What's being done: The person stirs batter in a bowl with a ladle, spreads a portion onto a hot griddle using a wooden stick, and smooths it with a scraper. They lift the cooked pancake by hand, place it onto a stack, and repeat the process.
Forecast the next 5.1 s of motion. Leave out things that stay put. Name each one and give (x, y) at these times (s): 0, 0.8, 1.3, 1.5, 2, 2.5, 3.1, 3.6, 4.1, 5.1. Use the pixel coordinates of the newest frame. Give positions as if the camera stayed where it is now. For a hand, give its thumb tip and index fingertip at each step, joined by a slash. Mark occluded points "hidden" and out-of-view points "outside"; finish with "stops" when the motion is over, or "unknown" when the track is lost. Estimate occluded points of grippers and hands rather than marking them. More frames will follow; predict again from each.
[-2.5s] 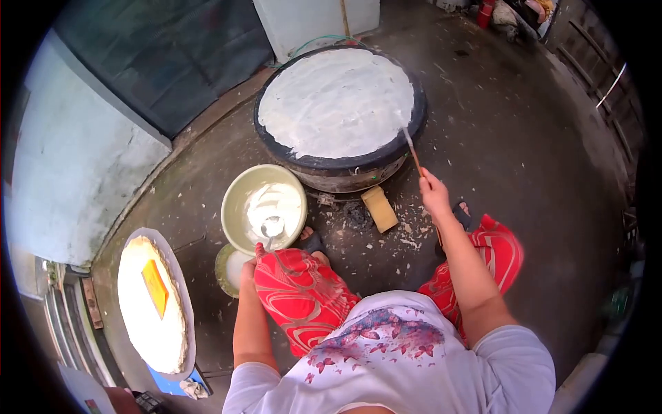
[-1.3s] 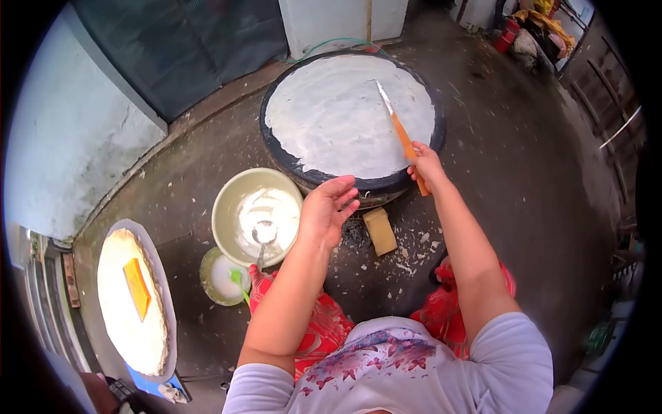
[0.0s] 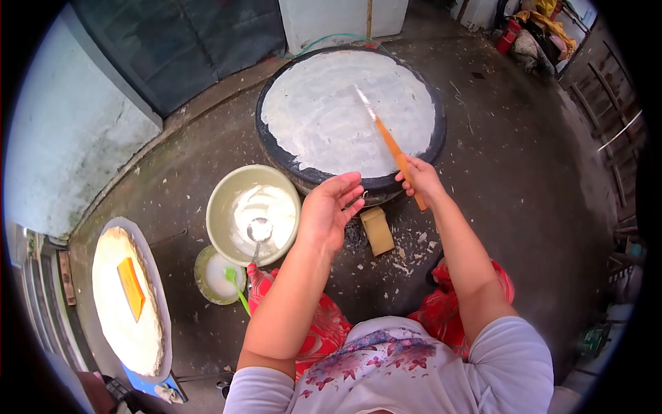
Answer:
long wooden spreading stick: (390, 143) (397, 155) (441, 147) (435, 145) (427, 137) (432, 146) (419, 167) (306, 202) (242, 258) (235, 263)
green plastic brush: (239, 290) (239, 290) (239, 290) (239, 290) (239, 290) (239, 290) (239, 290) (239, 290) (228, 288) (217, 297)
left hand: (346, 178)/(355, 176) (342, 177)/(352, 176) (343, 181)/(351, 178) (345, 183)/(353, 180) (350, 185)/(358, 180) (349, 189)/(360, 185) (340, 186)/(351, 182) (189, 242)/(184, 231) (242, 303)/(238, 303) (232, 304)/(236, 305)
right hand: (408, 165)/(401, 156) (403, 162)/(397, 153) (451, 178)/(449, 167) (446, 171)/(444, 160) (446, 166)/(439, 157) (447, 176)/(444, 164) (435, 198)/(431, 181) (352, 239)/(343, 215) (254, 257)/(248, 253) (248, 259)/(238, 259)

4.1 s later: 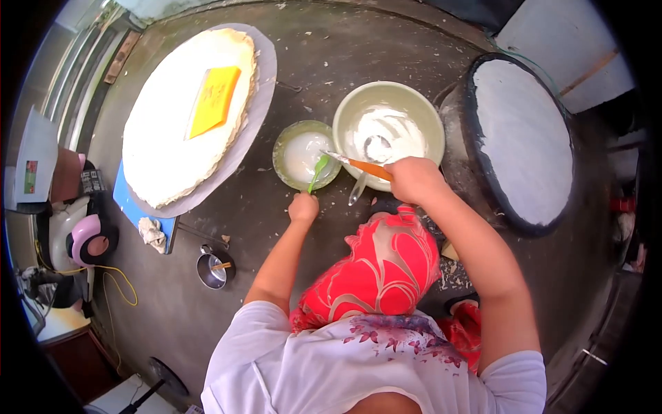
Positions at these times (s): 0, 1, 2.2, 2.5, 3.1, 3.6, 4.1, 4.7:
long wooden spreading stick: (370, 169) (349, 163) (409, 181) (503, 177) (516, 229) (502, 198) (464, 173) (416, 158)
green plastic brush: (316, 177) (299, 179) (309, 173) (310, 180) stops
left hand: (312, 200)/(306, 196) (298, 192)/(299, 195) (310, 197)/(299, 192) (312, 205)/(304, 196) (320, 213)/(314, 203) (317, 220)/(311, 210) (323, 216)/(318, 204) (242, 135)/(221, 118)
right hand: (402, 184)/(394, 173) (380, 175)/(367, 166) (440, 229)/(437, 221) (497, 229)/(503, 214) (506, 284)/(515, 269) (497, 255)/(503, 241) (474, 231)/(476, 216) (416, 226)/(430, 208)

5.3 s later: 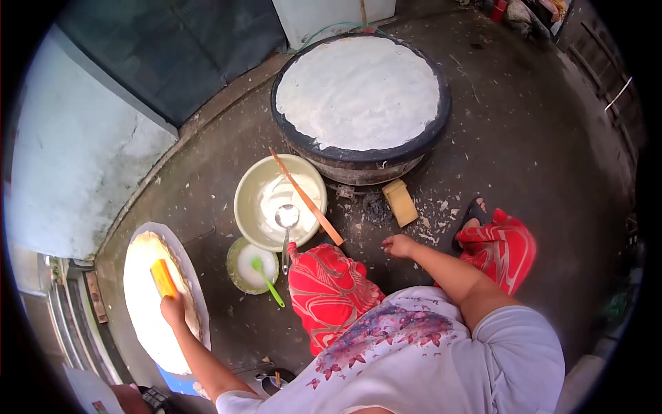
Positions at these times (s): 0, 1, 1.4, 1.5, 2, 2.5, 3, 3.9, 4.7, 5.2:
yellow scraper with metal blade: (163, 280) (436, 124) (458, 84) (444, 72) (408, 36) (347, 27) (273, 130) (458, 102) (402, 156) (382, 151)
left hand: (177, 293)/(172, 300) (299, 260)/(282, 233) (312, 249)/(290, 233) (317, 232)/(295, 215) (315, 180)/(301, 169) (304, 159)/(292, 157) (300, 174)/(288, 172) (326, 243)/(314, 225) (340, 154)/(342, 129) (340, 126)/(341, 122)
right hand: (385, 251)/(383, 242) (443, 124)/(453, 111) (458, 80)/(469, 76) (452, 69)/(463, 60) (416, 33)/(420, 21) (357, 23)/(350, 14) (273, 116)/(261, 122) (461, 106)/(470, 100) (420, 165)/(413, 159) (399, 155)/(392, 150)

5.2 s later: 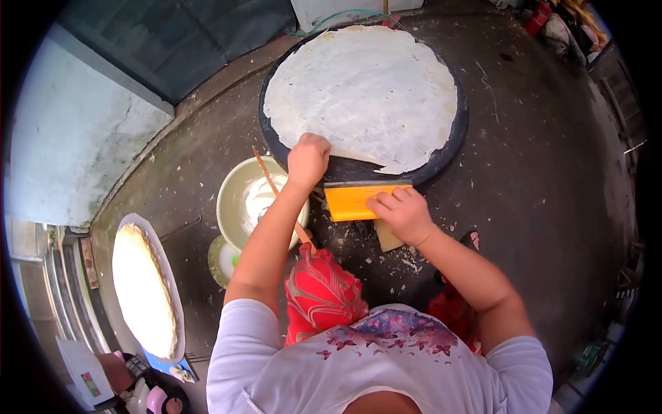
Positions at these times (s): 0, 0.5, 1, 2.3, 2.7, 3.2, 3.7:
yellow scraper with metal blade: (364, 201) (348, 151) (328, 126) (431, 257) (352, 178) (101, 192) (168, 334)
large thin pancake: (361, 98) (363, 82) (361, 76) (353, 119) (228, 141) (133, 199) (118, 306)
left hand: (326, 151)/(329, 146) (338, 89)/(338, 88) (340, 72)/(340, 69) (277, 157)/(274, 159) (101, 151)/(100, 145) (56, 240)/(54, 235) (134, 360)/(126, 356)
right hand: (384, 207)/(376, 200) (359, 163)/(356, 156) (337, 132)/(335, 130) (467, 246)/(452, 225) (328, 106)/(331, 44) (55, 156)/(53, 147) (135, 306)/(122, 304)

